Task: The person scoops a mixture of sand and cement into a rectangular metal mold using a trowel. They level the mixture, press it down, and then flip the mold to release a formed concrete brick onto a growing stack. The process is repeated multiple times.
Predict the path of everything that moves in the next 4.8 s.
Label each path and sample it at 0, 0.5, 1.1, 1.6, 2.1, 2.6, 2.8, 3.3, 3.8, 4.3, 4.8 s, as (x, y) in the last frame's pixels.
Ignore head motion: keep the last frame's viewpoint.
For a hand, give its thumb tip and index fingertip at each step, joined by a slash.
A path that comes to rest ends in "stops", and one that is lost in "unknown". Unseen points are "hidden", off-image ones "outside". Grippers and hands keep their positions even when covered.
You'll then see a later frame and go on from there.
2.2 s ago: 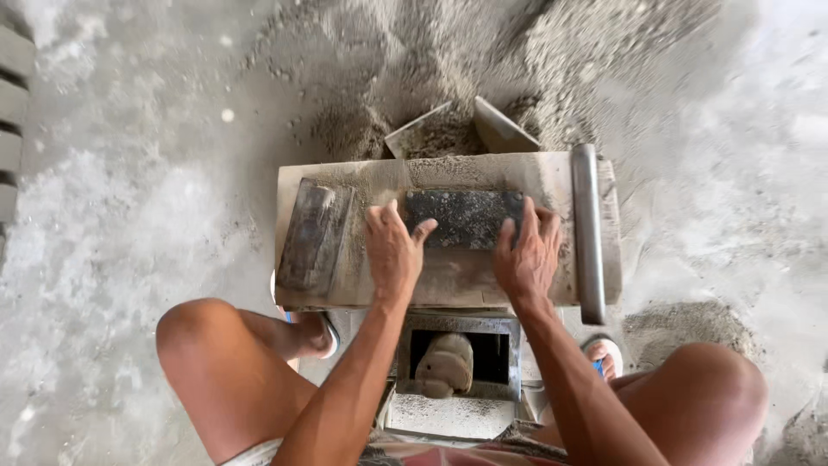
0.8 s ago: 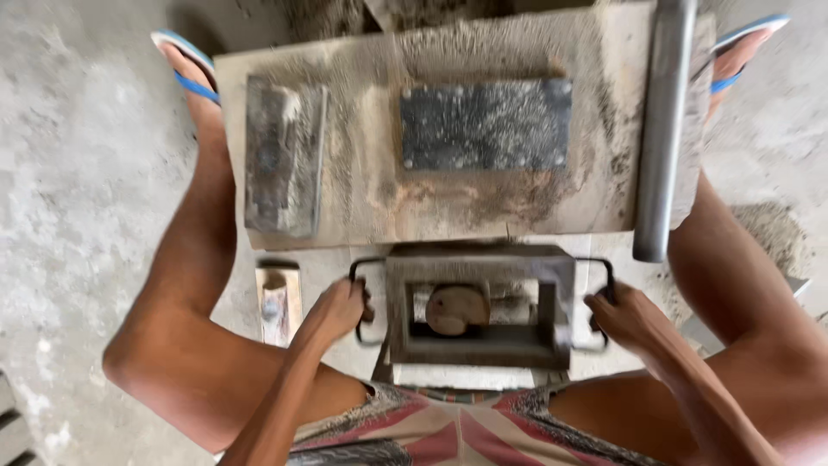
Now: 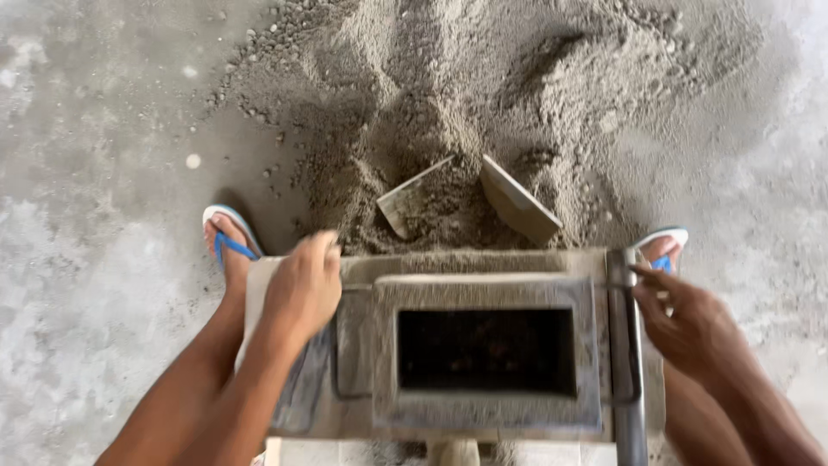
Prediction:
flat metal scoop plate: (414, 201) (449, 169) outside (420, 159) (411, 177) (405, 125) (414, 131) (465, 213) (495, 311) (425, 134) (375, 187)
flat metal scoop plate: (517, 203) (505, 162) outside (483, 146) (497, 161) (559, 125) (616, 134) (645, 215) outside (551, 216) (468, 254)
left hand: (340, 252)/(335, 252) (438, 177)/(430, 177) (352, 21)/(346, 31) (401, 171)/(400, 174) (409, 197)/(410, 203) (404, 177)/(406, 166) (412, 208)/(407, 180) (427, 292)/(427, 251) (445, 339)/(452, 329) (412, 180)/(405, 156) (361, 222)/(351, 191)
right hand: (630, 289)/(622, 275) (517, 169)/(520, 169) outside (498, 150)/(504, 154) (497, 174)/(493, 191) (549, 169)/(540, 174) (595, 184)/(582, 193) (661, 284)/(632, 317) outside (583, 225)/(577, 217) (514, 261)/(486, 248)

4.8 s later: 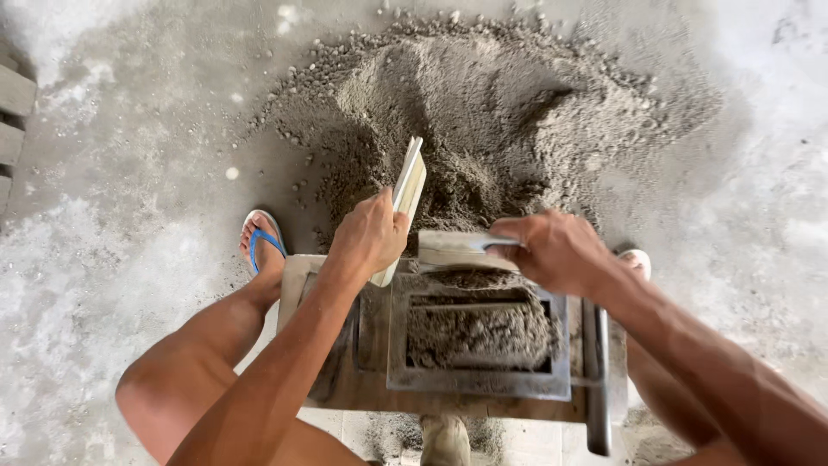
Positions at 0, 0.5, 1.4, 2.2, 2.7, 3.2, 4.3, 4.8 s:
flat metal scoop plate: (405, 201) (441, 292) (433, 273) (483, 330) (360, 290) (461, 197) (448, 220) (448, 220)
flat metal scoop plate: (472, 251) (528, 304) (503, 305) (491, 378) (628, 325) (497, 198) (514, 213) (514, 213)
wooden press block with handle: hidden hidden hidden hidden hidden hidden (256, 454) (148, 359)
left hand: (396, 223)/(387, 203) (444, 351)/(428, 320) (423, 321)/(415, 293) (456, 338)/(487, 321) (355, 312)/(349, 295) (441, 220)/(445, 209) (290, 443)/(259, 429) (164, 369)/(136, 345)
right hand: (505, 256)/(485, 247) (562, 374)/(551, 318) (561, 329)/(533, 315) (543, 390)/(521, 382) (615, 354)/(620, 377) (513, 223)/(517, 212) (215, 417)/(213, 403) (169, 293)/(186, 290)

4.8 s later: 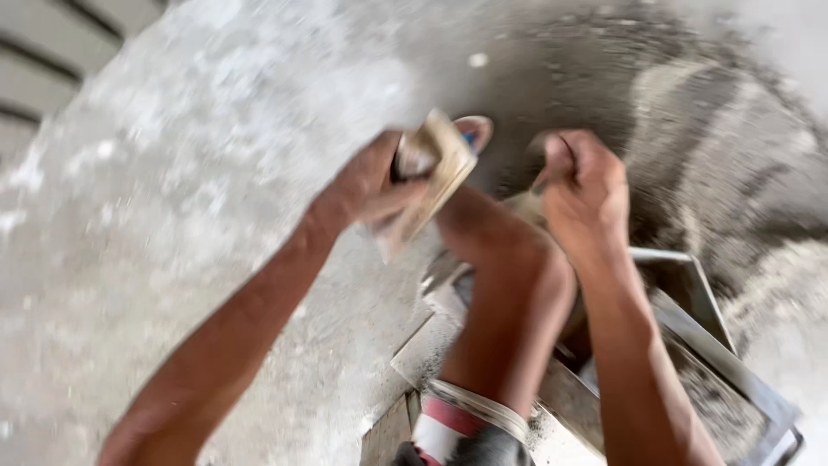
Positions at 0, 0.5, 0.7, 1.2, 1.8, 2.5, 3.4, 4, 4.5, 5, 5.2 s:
wooden press block with handle: (424, 181) outside (817, 457) (760, 428) (729, 419) (716, 392) (708, 412) (744, 433) (773, 443) (381, 225) (308, 269)
left hand: (438, 204)/(417, 159) outside outside outside/(782, 438) (663, 438)/(707, 361) (645, 413)/(701, 353) (649, 418)/(709, 360) outside/(759, 422) outside/(762, 415) (397, 262)/(389, 201) (328, 294)/(326, 251)
right hand: (559, 156)/(549, 161) outside outside outside outside outside outside outside outside (423, 246)/(412, 213) (337, 287)/(337, 255)

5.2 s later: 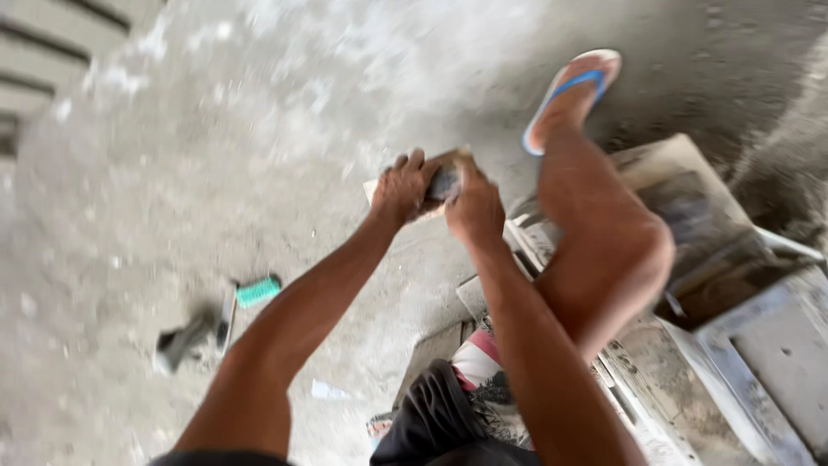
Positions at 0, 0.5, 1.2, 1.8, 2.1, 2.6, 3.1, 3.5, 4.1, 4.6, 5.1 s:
wooden press block with handle: (427, 184) hidden hidden hidden hidden hidden hidden hidden hidden hidden (501, 253)
left hand: (436, 215)/(440, 171) (700, 165)/(704, 140) outside outside outside outside outside outside outside outside outside
right hand: (461, 200)/(463, 168) outside outside outside outside outside outside outside outside outside outside

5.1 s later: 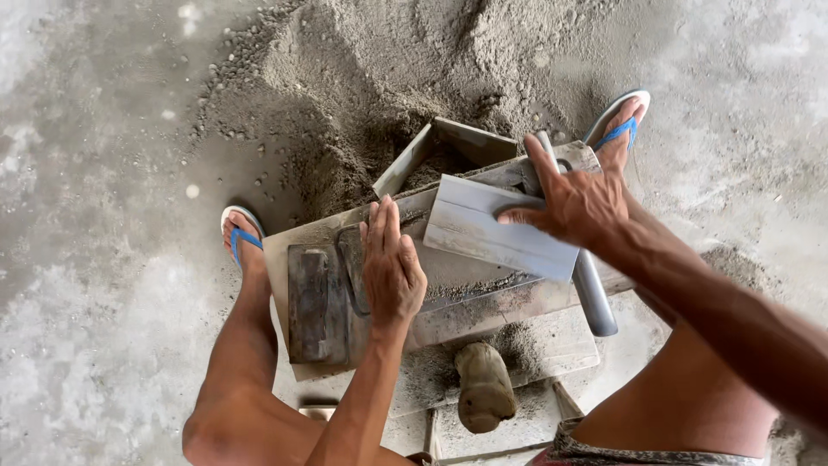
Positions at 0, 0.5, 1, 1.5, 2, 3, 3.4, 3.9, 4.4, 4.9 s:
shiny rectangular steel trowel: (502, 229) (526, 147) (576, 241) (464, 252) (495, 239) (521, 222) (475, 252) (523, 190) outside outside
left hand: (405, 245)/(396, 210) (403, 242)/(394, 207) (363, 262)/(362, 223) (281, 291)/(286, 243) (403, 249)/(394, 215) (401, 240)/(389, 204) (413, 249)/(391, 214) (378, 172)/(428, 135) outside (793, 226)/(789, 217)
right hand: (501, 223)/(532, 146) (545, 172)/(583, 174) (586, 253)/(612, 258) (460, 270)/(495, 259) (512, 260)/(542, 194) (551, 247)/(584, 231) (508, 280)/(516, 262) (546, 246)/(547, 236) outside outside

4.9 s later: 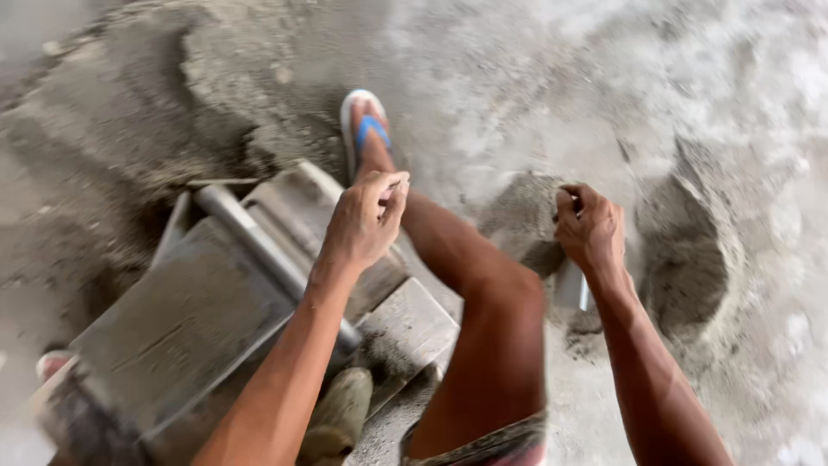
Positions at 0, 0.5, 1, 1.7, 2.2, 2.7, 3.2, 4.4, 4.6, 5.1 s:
steel pipe: (277, 265) (277, 265) (277, 265) (285, 277) (284, 301) (117, 369) (159, 402) (184, 385) (195, 365) (242, 317)
dark metal press plate with handle: (109, 442) (109, 442) (87, 450) (196, 321) (189, 322) (161, 348) (152, 334) (150, 360) (144, 352) (146, 350)
left hand: (405, 199)/(410, 187) (0, 439)/(7, 425) (43, 458)/outside (189, 353)/(152, 333) (199, 346)/(156, 306) (148, 415)/(83, 355) (155, 423)/(85, 365) (154, 419)/(81, 367) (154, 416)/(84, 366) (23, 401)/(35, 383)
right hand: (553, 206)/(560, 203) (65, 425)/(52, 409) (176, 338)/(164, 318) (280, 282)/(301, 274) (266, 299)/(283, 266) outside/(77, 432) (58, 431)/(128, 448) (105, 406)/(157, 409) (116, 385)/(166, 405) (205, 332)/(231, 351)

